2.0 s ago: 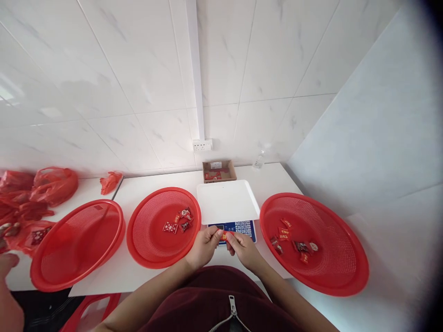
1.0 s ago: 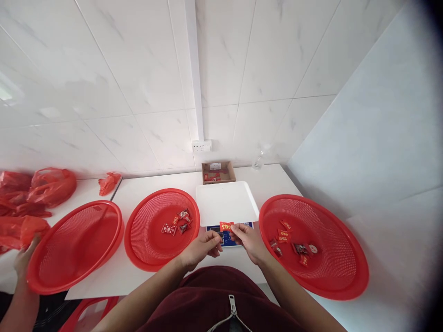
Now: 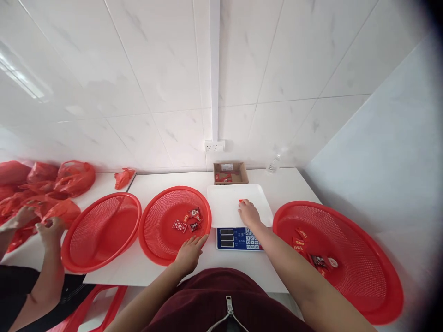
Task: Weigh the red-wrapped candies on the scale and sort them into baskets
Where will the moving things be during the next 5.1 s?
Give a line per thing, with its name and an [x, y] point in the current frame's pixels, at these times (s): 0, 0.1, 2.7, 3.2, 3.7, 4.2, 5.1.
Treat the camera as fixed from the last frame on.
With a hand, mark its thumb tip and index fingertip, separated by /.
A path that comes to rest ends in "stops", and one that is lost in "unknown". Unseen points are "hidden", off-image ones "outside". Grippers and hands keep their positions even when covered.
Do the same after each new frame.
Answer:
red plastic basket: [335, 260] [335, 260] [361, 243] [270, 185] [282, 183] [335, 246] [335, 252]
red plastic basket: [176, 225] [174, 220] [171, 200] stops
left hand: [198, 251]/[206, 235] [194, 248]/[203, 233] [208, 235]/[212, 222] [204, 234]/[206, 221] [201, 237]/[202, 224] [219, 227]/[222, 215] [251, 235]/[248, 236]
right hand: [240, 210]/[238, 207] [242, 210]/[238, 209] [367, 283]/[371, 278] [301, 208]/[314, 196] [321, 218]/[338, 209] [329, 272]/[331, 274] [250, 232]/[248, 240]

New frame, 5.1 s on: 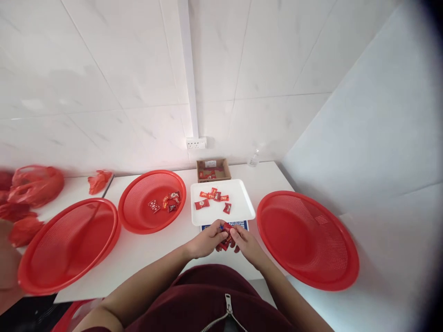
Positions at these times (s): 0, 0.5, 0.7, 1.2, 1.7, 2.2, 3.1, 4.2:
bunch of red-wrapped candies: [225, 238] [217, 232] [220, 232] [223, 236] [216, 242] [216, 234] [216, 226] [199, 227]
left hand: [230, 233]/[229, 233] [213, 229]/[213, 244] [215, 228]/[213, 243] [223, 236]/[223, 249] [225, 250]/[220, 259] [212, 226]/[215, 246] [213, 218]/[214, 233] [197, 224]/[196, 220]
right hand: [229, 230]/[228, 238] [223, 220]/[227, 235] [227, 222]/[227, 235] [229, 222]/[233, 237] [219, 232]/[230, 247] [222, 230]/[224, 246] [220, 217]/[223, 231] [231, 199]/[232, 198]

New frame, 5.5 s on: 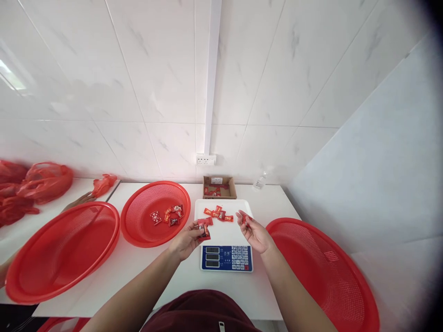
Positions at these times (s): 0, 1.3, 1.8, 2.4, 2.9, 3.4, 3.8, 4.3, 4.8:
bunch of red-wrapped candies: [203, 232] [221, 228] [210, 220] [212, 220] [215, 220] [224, 228] [225, 238] [209, 221] [228, 229]
red candy packet with white logo: [206, 221] [206, 221] [206, 221] [206, 221] [206, 221] [206, 221] [206, 221] [217, 224] [229, 228]
handful of red and dark candies: hidden hidden hidden [238, 219] [246, 222] [243, 224] [237, 231] [248, 233] [241, 241]
left hand: [205, 230]/[205, 223] [227, 210]/[228, 222] [213, 210]/[213, 212] [217, 213]/[216, 215] [220, 205]/[220, 218] [232, 224]/[227, 220] [231, 228]/[228, 226] [208, 225]/[209, 220] [238, 235]/[230, 230]
right hand: [243, 217]/[242, 212] [225, 214]/[227, 219] [227, 216]/[226, 211] [232, 218]/[233, 219] [244, 210]/[243, 221] [244, 213]/[239, 219] [236, 220]/[238, 228] [246, 221]/[249, 222] [233, 222]/[235, 229]

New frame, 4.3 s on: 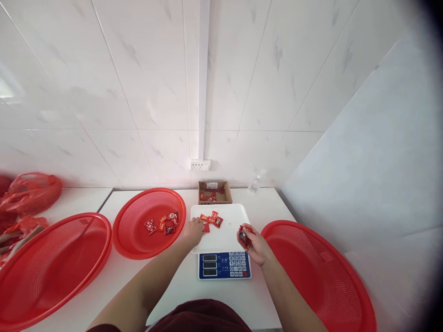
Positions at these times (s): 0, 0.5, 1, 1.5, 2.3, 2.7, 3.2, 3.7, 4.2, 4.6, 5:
bunch of red-wrapped candies: [205, 227] [225, 234] [225, 244] [204, 236] [198, 239] [198, 242] [198, 243] [195, 245] [214, 251] [219, 245] [215, 243]
red candy packet with white logo: [212, 231] [226, 233] [228, 236] hidden hidden hidden hidden hidden hidden hidden hidden
handful of red and dark candies: [244, 238] [238, 247] [239, 247] [234, 233] [235, 226] stops
left hand: [204, 232]/[205, 226] [235, 241]/[226, 236] [233, 235]/[230, 246] [207, 229]/[206, 239] [202, 232]/[201, 240] [202, 234]/[201, 242] [201, 235]/[200, 243] [200, 237]/[198, 244] [221, 240]/[221, 243] [229, 241]/[227, 239] [223, 238]/[221, 235]
right hand: [242, 225]/[245, 226] [229, 228]/[231, 234] [231, 229]/[235, 239] [232, 222]/[231, 225] [221, 226]/[216, 224] [233, 216]/[233, 215] [226, 222]/[223, 215] [216, 229]/[211, 229] [217, 243]/[212, 230] [229, 243]/[222, 231] [243, 235]/[238, 238]

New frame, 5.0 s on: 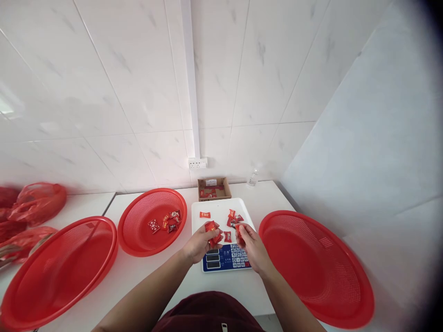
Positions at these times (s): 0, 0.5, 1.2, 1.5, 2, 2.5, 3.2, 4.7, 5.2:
bunch of red-wrapped candies: [213, 234] [220, 239] [214, 238] [212, 233] [214, 231] [216, 235] [216, 239] [201, 233] hidden
left hand: [221, 229]/[219, 227] [230, 234]/[229, 236] [225, 233]/[222, 236] [224, 229]/[220, 234] [218, 227]/[218, 221] [228, 237]/[221, 234] [230, 238]/[224, 244] [207, 232]/[207, 235] [221, 228]/[214, 213]
right hand: [239, 225]/[235, 228] [227, 234]/[222, 227] [225, 240]/[233, 252] [227, 237]/[229, 249] [236, 226]/[235, 231] [226, 230]/[229, 237] [230, 227]/[236, 240] [235, 228]/[237, 216] [245, 246]/[244, 237]

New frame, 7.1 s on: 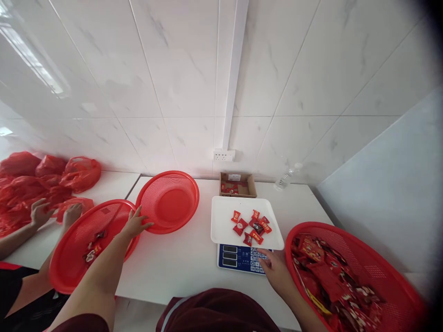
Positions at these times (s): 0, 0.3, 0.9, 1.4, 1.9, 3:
red plastic basket: [167, 202] [177, 207] [180, 224] stops
handful of red and dark candies: [257, 227] [257, 227] [251, 221] [229, 213] [168, 230] [168, 230]
left hand: [154, 223]/[149, 218] [175, 227]/[174, 220] [189, 263]/[193, 252] [188, 264]/[193, 253] [187, 264]/[194, 251] [188, 258]/[192, 247]
right hand: [260, 258]/[256, 251] [259, 244]/[258, 233] [248, 223]/[245, 219] [234, 201]/[230, 203] [245, 209]/[251, 206] [207, 212]/[209, 201]

